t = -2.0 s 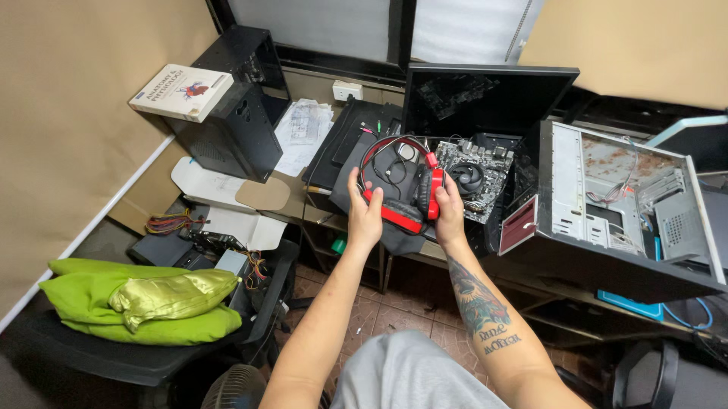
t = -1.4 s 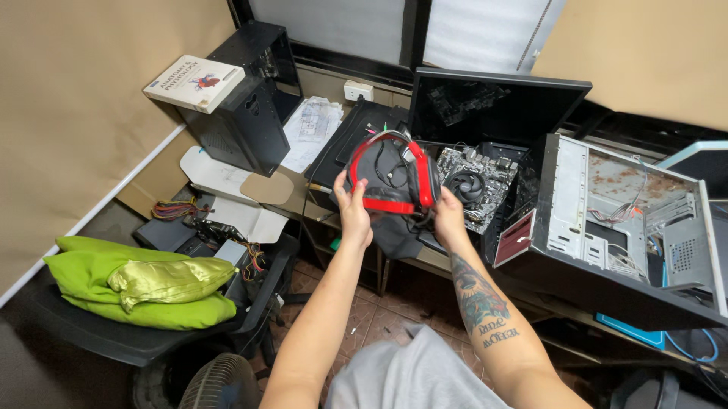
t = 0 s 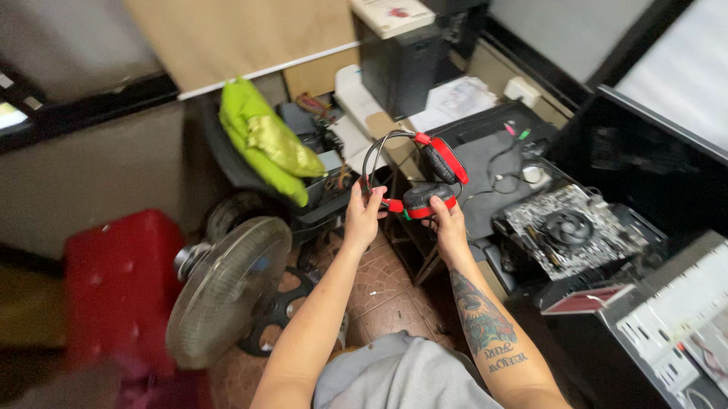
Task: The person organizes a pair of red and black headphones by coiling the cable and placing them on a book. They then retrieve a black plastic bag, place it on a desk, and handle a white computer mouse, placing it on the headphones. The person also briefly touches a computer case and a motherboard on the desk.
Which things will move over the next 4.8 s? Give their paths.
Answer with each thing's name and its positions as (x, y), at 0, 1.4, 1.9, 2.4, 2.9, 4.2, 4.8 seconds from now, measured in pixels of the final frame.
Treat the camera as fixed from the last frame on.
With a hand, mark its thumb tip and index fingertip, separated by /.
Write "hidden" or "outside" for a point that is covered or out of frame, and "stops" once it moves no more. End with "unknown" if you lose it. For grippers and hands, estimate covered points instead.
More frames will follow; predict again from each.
red and black wired headphones: (416, 176) (295, 192) (321, 177) (357, 175) (384, 186) (409, 214) (375, 171)
left hand: (377, 191)/(370, 179) (263, 228)/(261, 220) (304, 205)/(297, 204) (345, 194)/(340, 193) (370, 200)/(364, 202) (358, 215)/(362, 205) (358, 192)/(352, 191)
right hand: (437, 199)/(431, 194) (322, 251)/(323, 233) (341, 248)/(337, 233) (362, 246)/(358, 230) (373, 237)/(368, 227) (421, 219)/(418, 210) (363, 243)/(357, 233)

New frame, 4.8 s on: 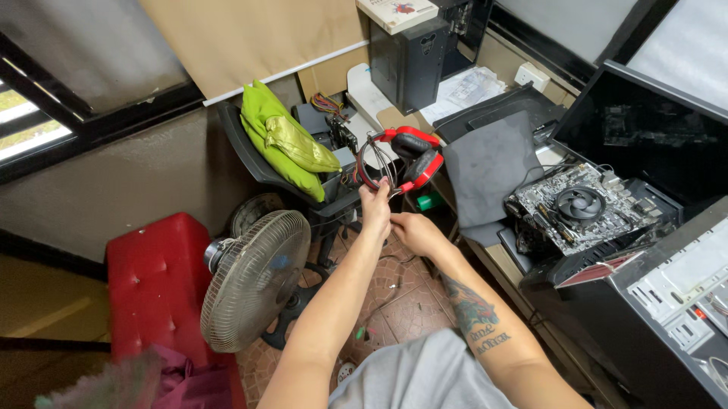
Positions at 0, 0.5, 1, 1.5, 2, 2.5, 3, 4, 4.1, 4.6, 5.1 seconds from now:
red and black wired headphones: (400, 160) (406, 189) (416, 221) (430, 224) (426, 155) (401, 169) (410, 188) (405, 199) (404, 199) (396, 190) (403, 194)
left hand: (385, 182)/(378, 181) (392, 199)/(381, 189) (390, 210)/(395, 191) (392, 206)/(403, 191) (399, 172)/(394, 170) (394, 185)/(382, 184) (403, 201)/(394, 195) (402, 209)/(395, 202) (402, 209)/(398, 202) (389, 199)/(386, 196) (390, 209)/(382, 195)
right hand: (392, 228)/(386, 219) (422, 208)/(422, 204) (462, 182)/(461, 175) (460, 187)/(453, 181) (409, 218)/(402, 216) (396, 222)/(392, 216) (406, 214)/(405, 213) (415, 212)/(415, 213) (414, 218)/(413, 219) (397, 229)/(395, 227) (423, 215)/(422, 213)

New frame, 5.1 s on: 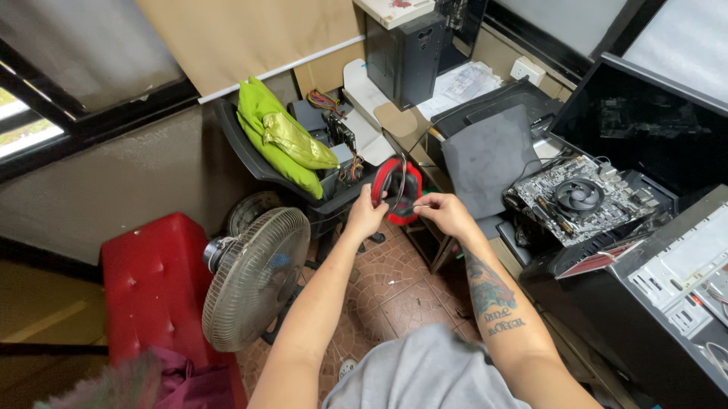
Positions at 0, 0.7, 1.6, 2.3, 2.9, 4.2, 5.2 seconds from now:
red and black wired headphones: (397, 190) (416, 220) (401, 175) (412, 193) (420, 213) (440, 218) (471, 178)
left hand: (385, 205)/(377, 192) (381, 206)/(392, 184) (380, 179)/(370, 163) (392, 193)/(386, 174) (406, 208)/(410, 186) (429, 212)/(429, 193) (466, 194)/(450, 181)
right hand: (418, 210)/(417, 208) (449, 187)/(443, 181) (423, 209)/(417, 197) (433, 205)/(424, 196) (419, 227)/(411, 216) (441, 264)/(446, 234) (479, 217)/(485, 193)

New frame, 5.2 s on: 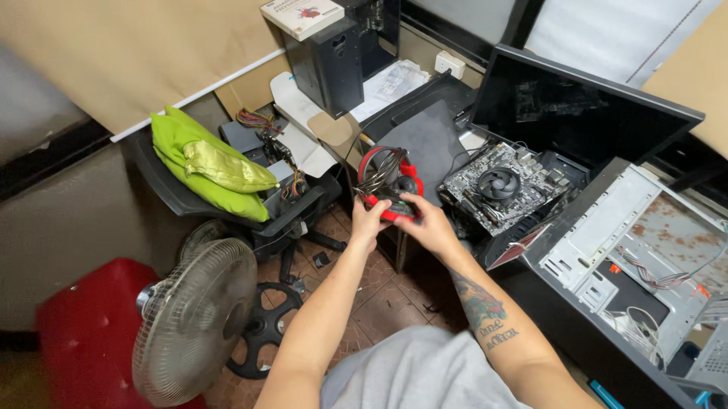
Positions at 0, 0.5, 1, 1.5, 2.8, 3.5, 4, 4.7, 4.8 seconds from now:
red and black wired headphones: (389, 184) (409, 191) (399, 206) (374, 208) (371, 182) (371, 136) (366, 110) (339, 46) (331, 27)
left hand: (387, 201)/(373, 189) (399, 209)/(393, 191) (384, 221)/(382, 205) (354, 222)/(350, 210) (351, 175)/(332, 166) (357, 120)/(341, 120) (352, 93)/(340, 94) (323, 31)/(307, 24) (308, 16)/(297, 13)
right hand: (400, 223)/(403, 198) (417, 212)/(419, 202) (398, 221)/(396, 213) (382, 232)/(385, 224) (379, 181)/(401, 173) (374, 129)/(389, 115) (358, 118)/(386, 82) (327, 54)/(355, 13) (324, 30)/outside

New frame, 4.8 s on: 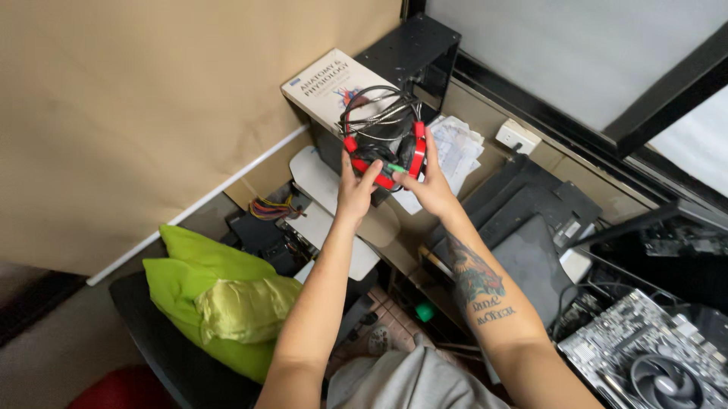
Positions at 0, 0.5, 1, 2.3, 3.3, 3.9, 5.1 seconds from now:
red and black wired headphones: (383, 136) (337, 78) (334, 75) (322, 77) (328, 90) stops
left hand: (377, 165)/(350, 144) (330, 79)/(315, 90) (312, 71)/(297, 66) (318, 70)/(278, 52) (364, 195)/(343, 178) (423, 293)/(404, 273) (525, 393)/(521, 360)
right hand: (397, 178)/(427, 130) (352, 88)/(365, 67) (355, 80)/(371, 66) (348, 113)/(365, 78) (367, 189)/(381, 155) (429, 290)/(435, 260) (530, 397)/(555, 377)

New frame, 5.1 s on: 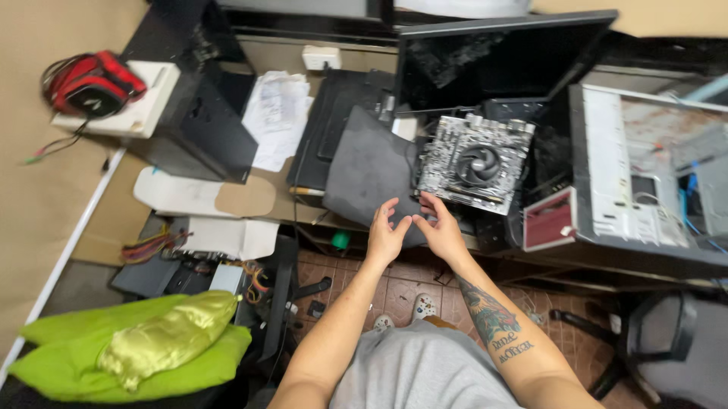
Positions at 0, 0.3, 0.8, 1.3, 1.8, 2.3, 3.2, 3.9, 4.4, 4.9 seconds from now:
left hand: (409, 219)/(396, 199) (461, 227)/(449, 203) (647, 241)/(638, 201) outside (655, 238)/(618, 194) (608, 225)/(575, 197) (615, 234)/(584, 202) (725, 234)/outside (692, 257)/(715, 226) (712, 250)/(694, 212)
right hand: (415, 219)/(423, 194) (464, 225)/(478, 200) (633, 237)/(659, 204) outside outside outside (683, 271)/outside outside outside outside

